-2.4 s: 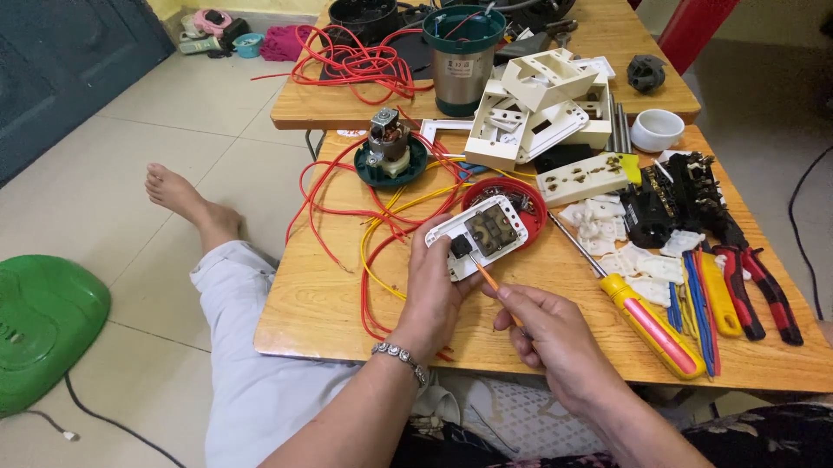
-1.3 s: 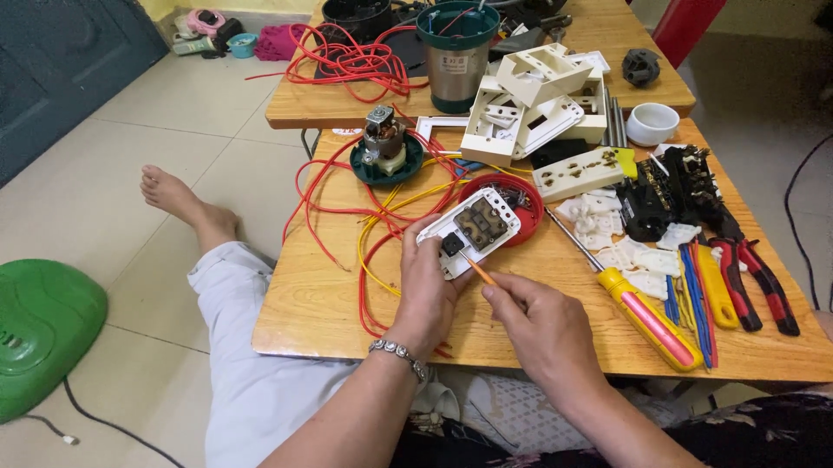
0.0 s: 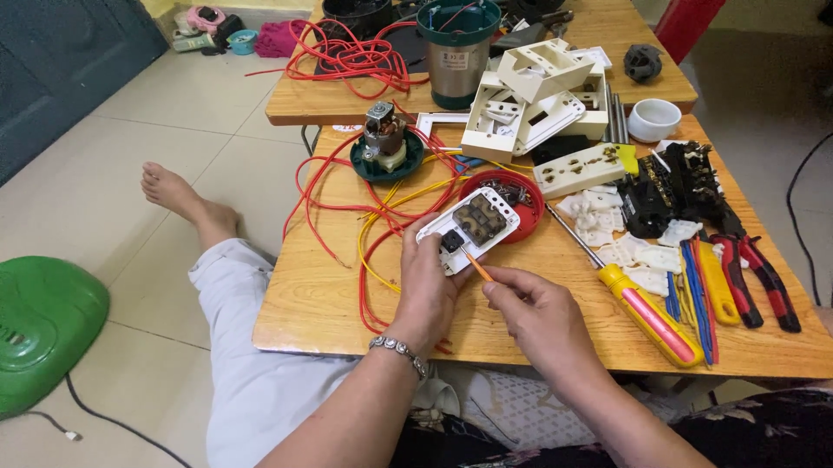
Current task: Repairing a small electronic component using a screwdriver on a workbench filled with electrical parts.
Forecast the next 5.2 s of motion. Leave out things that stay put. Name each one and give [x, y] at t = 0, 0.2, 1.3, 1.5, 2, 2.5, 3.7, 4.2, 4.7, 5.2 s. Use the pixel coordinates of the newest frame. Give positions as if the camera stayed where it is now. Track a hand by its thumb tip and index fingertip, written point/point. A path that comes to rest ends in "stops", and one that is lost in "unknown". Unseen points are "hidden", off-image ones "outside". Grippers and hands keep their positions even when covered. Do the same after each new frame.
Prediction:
right hand: [491, 292]/[484, 281] [491, 291]/[488, 282] [493, 282]/[481, 288] [493, 282]/[478, 288] [496, 280]/[482, 297] [491, 286]/[483, 284] [489, 277]/[475, 284] [496, 282]/[489, 264] [498, 281]/[490, 270] [502, 288]/[495, 285]

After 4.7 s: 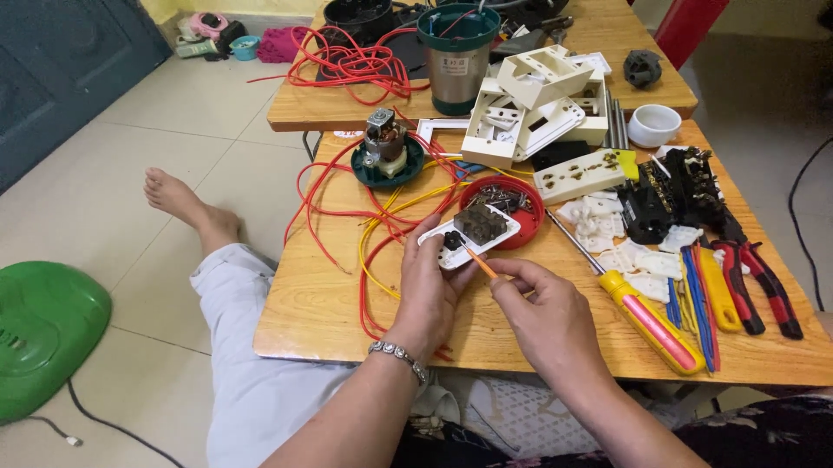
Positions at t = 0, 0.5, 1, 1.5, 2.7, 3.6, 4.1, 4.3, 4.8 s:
right hand: [498, 287]/[490, 276] [502, 294]/[495, 290] stops

